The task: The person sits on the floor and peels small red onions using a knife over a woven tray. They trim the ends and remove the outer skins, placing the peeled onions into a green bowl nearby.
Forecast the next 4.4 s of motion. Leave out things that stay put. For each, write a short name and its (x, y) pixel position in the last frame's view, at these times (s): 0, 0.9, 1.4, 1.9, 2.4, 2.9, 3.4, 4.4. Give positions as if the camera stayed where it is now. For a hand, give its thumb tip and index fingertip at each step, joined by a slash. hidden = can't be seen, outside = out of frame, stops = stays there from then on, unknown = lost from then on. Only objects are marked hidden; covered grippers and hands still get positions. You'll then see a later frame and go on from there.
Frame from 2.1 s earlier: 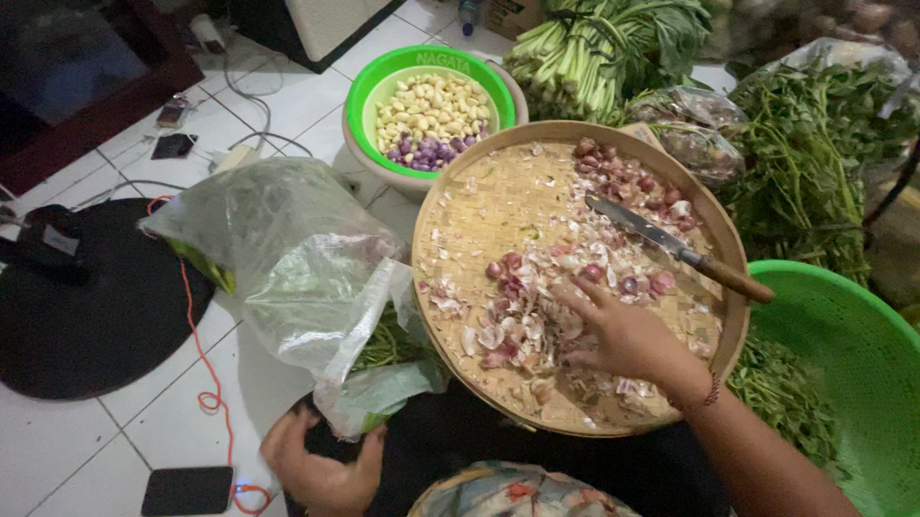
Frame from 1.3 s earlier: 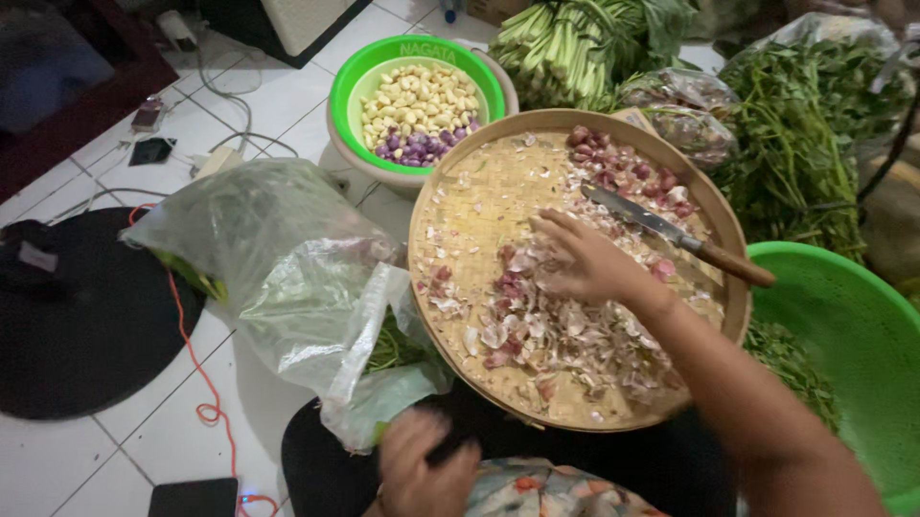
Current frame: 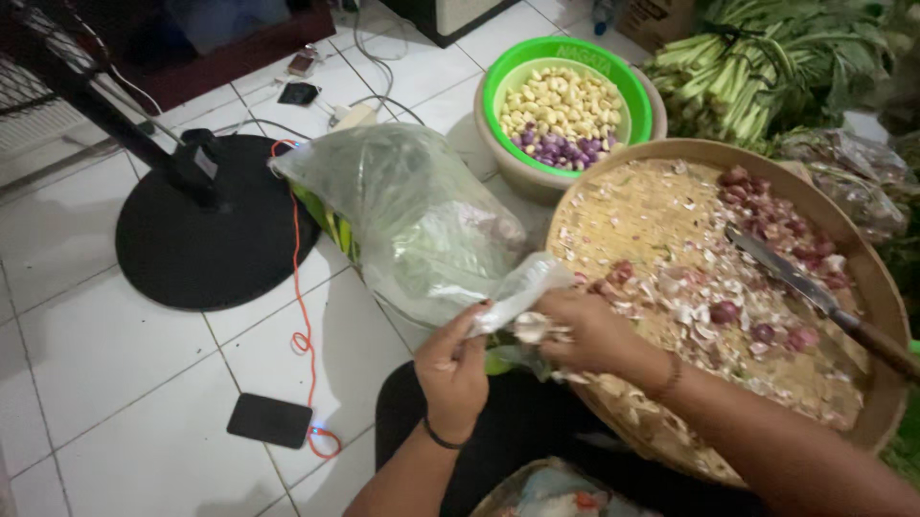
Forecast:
clear plastic bag of scraps: (424, 230) (421, 218) (444, 230) (449, 222) (446, 219) (428, 225) (421, 218) (438, 232)
bunch of onion skins: (538, 329) (646, 342) (701, 348) (652, 313) (619, 316) (568, 336) (591, 290) (595, 361)
left hand: (479, 332)/(480, 305) (467, 332)/(474, 305) (436, 330)/(440, 302) (449, 333)/(449, 304) (453, 324)/(450, 301) (459, 322)/(458, 296) (461, 331)/(461, 305) (455, 331)/(453, 303)
right hand: (543, 346)/(531, 316) (453, 320)/(439, 300) (747, 480)/(738, 370) (646, 374)/(635, 283) (627, 343)/(621, 325) (566, 351)/(570, 331) (432, 318)/(424, 302) (579, 330)/(567, 292)

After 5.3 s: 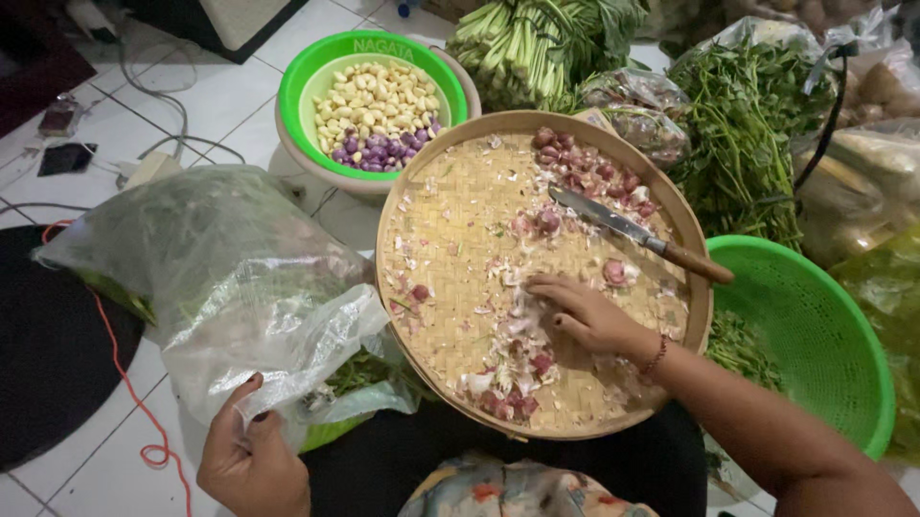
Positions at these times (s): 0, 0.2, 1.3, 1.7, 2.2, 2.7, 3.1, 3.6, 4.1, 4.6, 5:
clear plastic bag of scraps: (237, 287) (235, 290) (248, 293) (232, 287) (236, 283) (247, 280) (233, 282) (244, 274) (249, 273) (252, 277) (261, 271)
bunch of onion skins: (517, 352) (513, 363) (499, 358) (485, 325) (372, 385) (407, 376) (434, 370) (468, 362) (443, 363) (504, 345) (309, 383)
left hand: (271, 414)/(257, 377) (268, 413)/(257, 379) (271, 412)/(261, 383) (259, 421)/(252, 388) (281, 406)/(278, 373) (282, 395)/(279, 370) (266, 380)/(258, 354) (252, 406)/(241, 373) (257, 393)/(248, 368) (260, 396)/(250, 370) (248, 393)/(244, 363)
right hand: (551, 315)/(528, 288) (563, 269)/(550, 235) (528, 390)/(473, 351) (495, 334)/(491, 313) (383, 402)/(370, 372) (285, 406)/(261, 388) (337, 408)/(302, 384) (528, 354)/(519, 289) (439, 371)/(420, 346) (489, 351)/(498, 338) (302, 374)/(297, 364)

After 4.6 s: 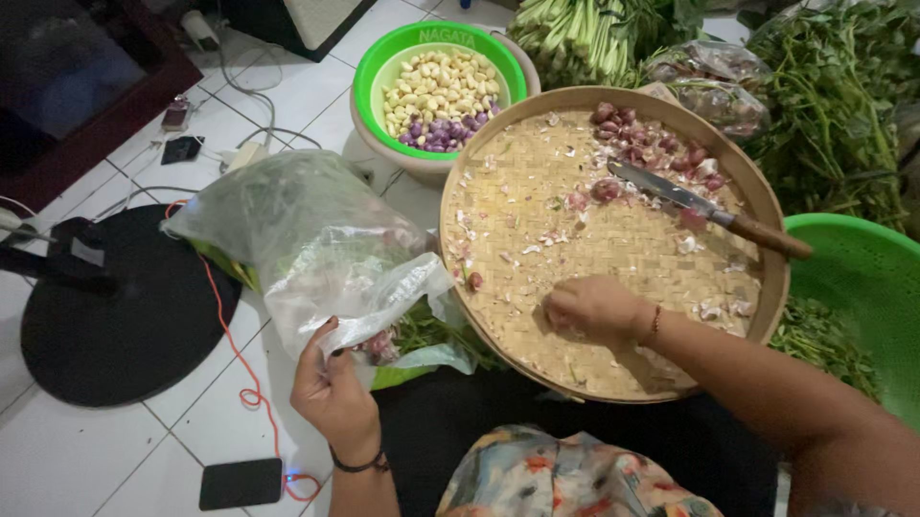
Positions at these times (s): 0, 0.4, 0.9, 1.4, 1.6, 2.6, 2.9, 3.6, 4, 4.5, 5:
knife with wooden handle: (707, 210) (707, 210) (707, 210) (723, 202) (696, 203) (829, 197) (870, 234) (796, 210) (665, 241) (601, 243) (586, 256)
clear plastic bag of scraps: (323, 256) (332, 250) (329, 272) (299, 263) (322, 258) stops
bunch of onion skins: (561, 319) (377, 345) (321, 358) hidden hidden hidden hidden hidden hidden hidden hidden
pile of unpeeled red onions: (651, 144) (651, 144) (651, 144) (651, 144) (662, 148) (644, 208) (663, 211) (661, 231) (653, 213) stops
left hand: (338, 347)/(330, 324) (329, 343)/(326, 317) (258, 392)/(251, 358) (392, 364)/(388, 328) (679, 145)/(692, 127) (647, 103)/(640, 83) (723, 176)/(736, 168) (605, 216)/(619, 196) (577, 264)/(568, 251) (581, 267)/(577, 252) (584, 281)/(585, 257)
right hand: (546, 324)/(555, 312) (372, 335)/(367, 327) (350, 372)/(318, 340) (709, 246)/(709, 205) (723, 251)/(702, 208) (861, 249)/(859, 217) (868, 256)/(869, 223) (803, 258)/(773, 235) (684, 266)/(660, 290) (641, 283)/(616, 254) (621, 295)/(615, 255)

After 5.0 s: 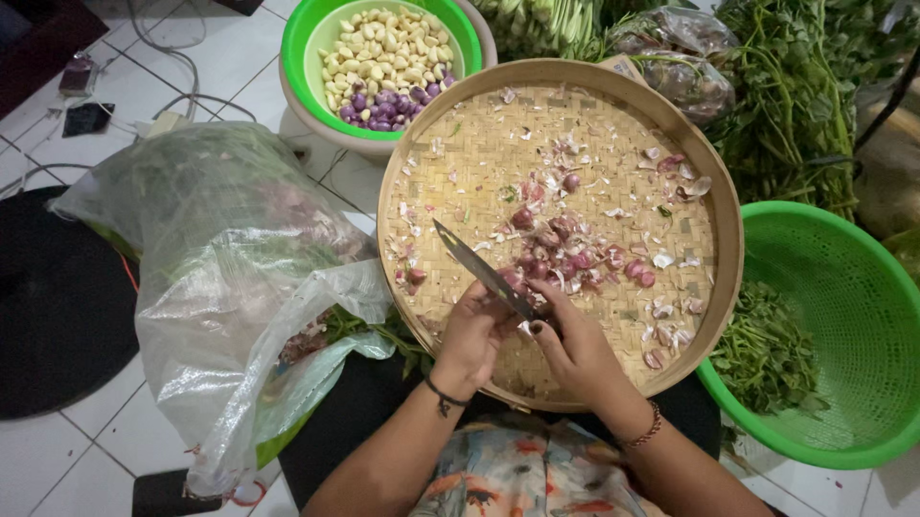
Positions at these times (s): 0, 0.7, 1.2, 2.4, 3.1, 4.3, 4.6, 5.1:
knife with wooden handle: (500, 286) (498, 299) (492, 301) (528, 284) (533, 254) (495, 292) (498, 269) (496, 291)
small red onion: (507, 281) (505, 285) (503, 290) (514, 311) (503, 295) stops
right hand: (538, 327)/(535, 282) (534, 332)/(528, 285) (522, 331)/(524, 288) (556, 303)/(540, 311) (565, 289)/(556, 292) (532, 333)/(528, 292) (539, 320)/(524, 293) (535, 331)/(529, 289)

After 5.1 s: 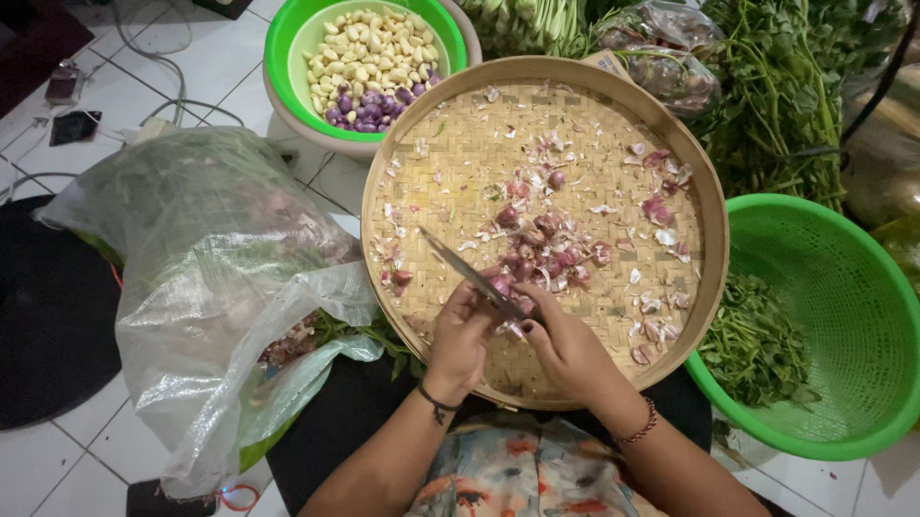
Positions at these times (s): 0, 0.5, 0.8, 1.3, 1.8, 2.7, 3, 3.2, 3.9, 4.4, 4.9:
knife with wooden handle: (486, 287) (496, 259) (486, 293) (492, 283) (494, 274) (540, 280) (515, 272) (494, 310) (506, 278) (493, 296) (494, 300)
small red onion: (497, 287) (495, 292) (497, 287) (500, 291) (501, 297) (515, 310) (507, 308) (506, 301) (511, 308) (507, 304) (506, 296)
left hand: (497, 299)/(497, 272) (498, 300)/(499, 273) (498, 298)/(499, 272) (498, 303)/(501, 276) (498, 306)/(503, 286) (503, 315)/(522, 296) (496, 308)/(512, 291) (493, 306)/(508, 286) (496, 310)/(508, 294) (499, 312)/(512, 297) (500, 315)/(506, 288)
right hand: (525, 327)/(519, 285) (535, 309)/(521, 284) (525, 327)/(520, 281) (530, 321)/(523, 279) (532, 314)/(526, 281) (542, 294)/(543, 288) (561, 311)/(545, 283) (536, 340)/(529, 297) (548, 316)/(537, 287) (535, 327)/(527, 293) (539, 332)/(529, 293)

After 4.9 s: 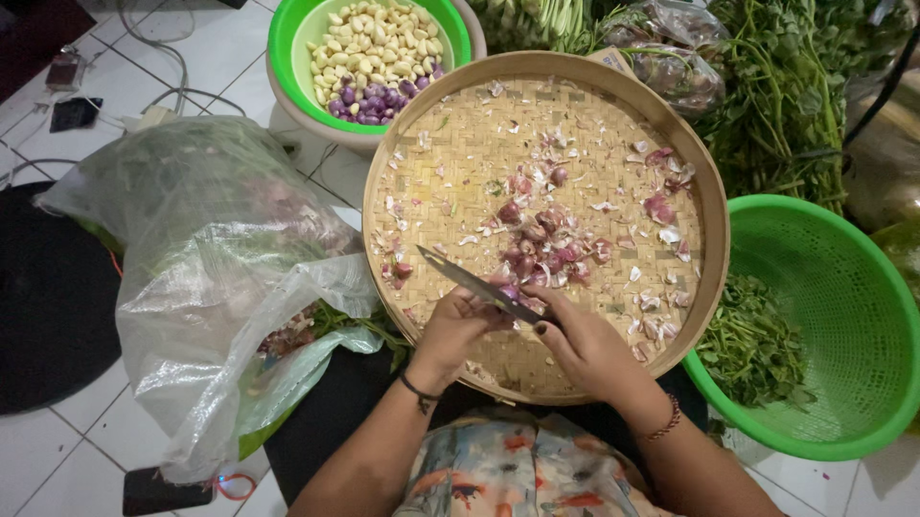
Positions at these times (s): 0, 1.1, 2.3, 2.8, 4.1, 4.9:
knife with wooden handle: (496, 296) (497, 290) (496, 291) (502, 276) (506, 268) (492, 294)
left hand: (501, 312)/(508, 285) (501, 304)/(506, 281) (506, 309)/(504, 282) (502, 303)/(504, 277) (490, 296)/(490, 276) (491, 295)/(497, 270)
right hand: (540, 329)/(531, 290) (536, 326)/(530, 280) (541, 327)/(531, 286) (545, 319)/(533, 283) (547, 312)/(531, 277) (541, 326)/(536, 287)

